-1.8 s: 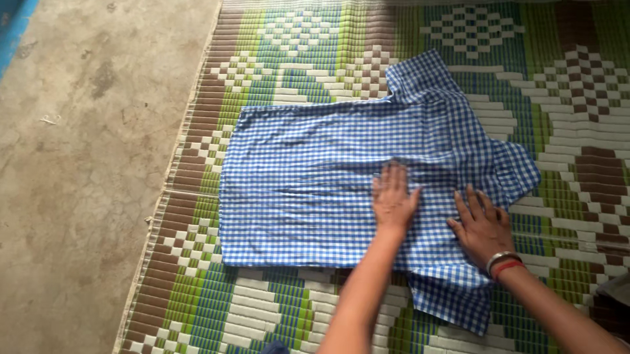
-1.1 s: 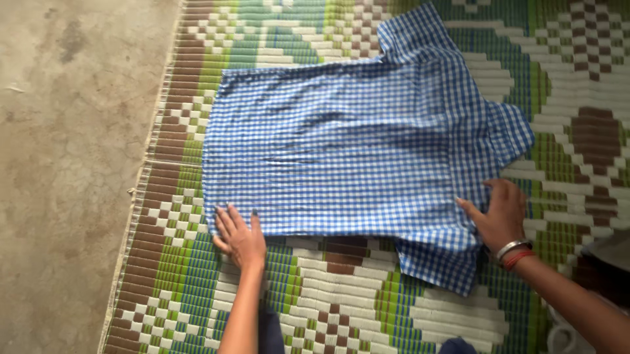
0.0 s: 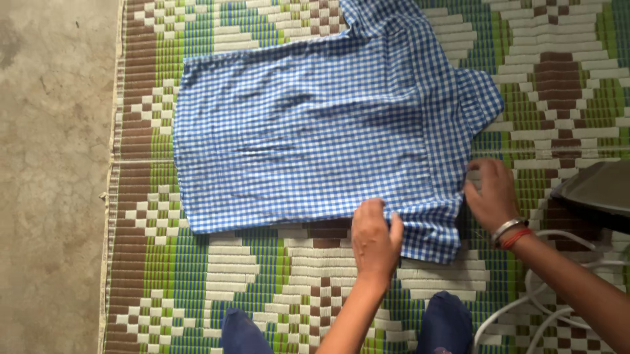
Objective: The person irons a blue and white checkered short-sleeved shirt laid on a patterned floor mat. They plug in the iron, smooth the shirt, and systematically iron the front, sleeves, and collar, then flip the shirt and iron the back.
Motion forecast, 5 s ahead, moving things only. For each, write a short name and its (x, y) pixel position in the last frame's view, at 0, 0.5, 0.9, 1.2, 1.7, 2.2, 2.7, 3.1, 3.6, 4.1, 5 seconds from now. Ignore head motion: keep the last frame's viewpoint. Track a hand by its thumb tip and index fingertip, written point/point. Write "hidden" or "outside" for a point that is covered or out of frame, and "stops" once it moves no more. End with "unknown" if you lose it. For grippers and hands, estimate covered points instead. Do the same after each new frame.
blue and white checkered shirt: (335, 130) (342, 126) (344, 169) stops
black and silver corded iron: (596, 195) (596, 195) (596, 195) (596, 195) (596, 195) (596, 195) (596, 195) outside (590, 207) (538, 218) (387, 180)
left hand: (394, 215)/(382, 205) (396, 145)/(377, 121) (402, 143)/(383, 111) (404, 151)/(389, 108) (409, 144)/(389, 109) (421, 157)/(408, 109) (395, 151)/(383, 102) (340, 185)/(329, 143) (319, 185)/(301, 151) (309, 186)/(294, 151) (272, 220)/(260, 187)
right hand: (468, 181)/(472, 165) (468, 143)/(457, 120) (472, 103)/(492, 75) (437, 141)/(441, 112) (441, 137)/(444, 108) (467, 172)/(482, 140) (560, 237)/outside outside (587, 195)/(618, 183) (520, 204)/(544, 196) (388, 178)/(403, 166)

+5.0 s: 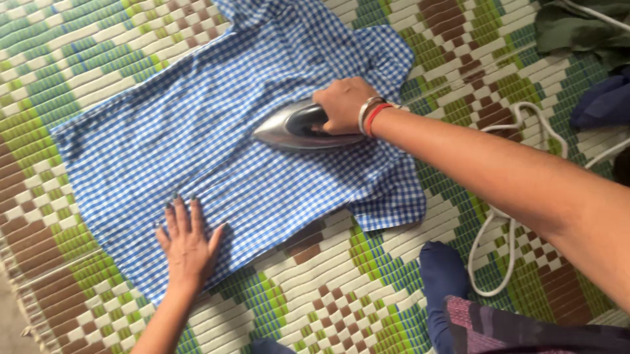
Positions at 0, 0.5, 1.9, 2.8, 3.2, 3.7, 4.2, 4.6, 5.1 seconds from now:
black and silver corded iron: (310, 125) (334, 173) (329, 184) (233, 206) (185, 220) (143, 240) (127, 253) (110, 258) (116, 252)
left hand: (222, 227)/(192, 199) (239, 230)/(212, 200) (252, 270)/(196, 229) (232, 290)/(172, 255) (205, 282)/(161, 273) (185, 289)/(156, 277) (187, 292)/(143, 297) (181, 298)/(142, 306) (179, 297)/(137, 306)
right hand: (316, 127)/(325, 109) (358, 176)/(359, 157) (352, 187)/(356, 171) (264, 199)/(269, 181) (220, 205)/(229, 186) (179, 239)/(186, 224) (158, 240)/(169, 227) (151, 242)/(157, 227) (156, 239)/(164, 223)

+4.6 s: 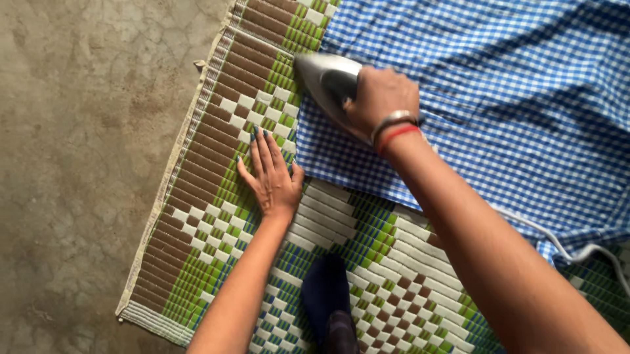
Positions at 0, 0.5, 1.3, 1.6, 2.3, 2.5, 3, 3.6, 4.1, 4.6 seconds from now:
black and silver corded iron: (340, 93) (352, 96) (387, 171) (505, 93) (493, 82) (488, 63) (454, 46) outside outside outside
left hand: (295, 163)/(265, 134) (295, 159)/(263, 131) (298, 155)/(268, 124) (298, 156)/(267, 125) (381, 88)/(372, 42) (385, 67)/(370, 26) (375, 72)/(359, 31) (383, 60)/(353, 17) (384, 56)/(349, 13) (363, 67)/(328, 32)
right hand: (348, 103)/(364, 96) (356, 108)/(374, 101) (393, 185)/(402, 172) (509, 95)/(534, 93) (493, 87)/(519, 42) (491, 70)/(495, 22) (461, 51)/(460, 8) outside outside outside

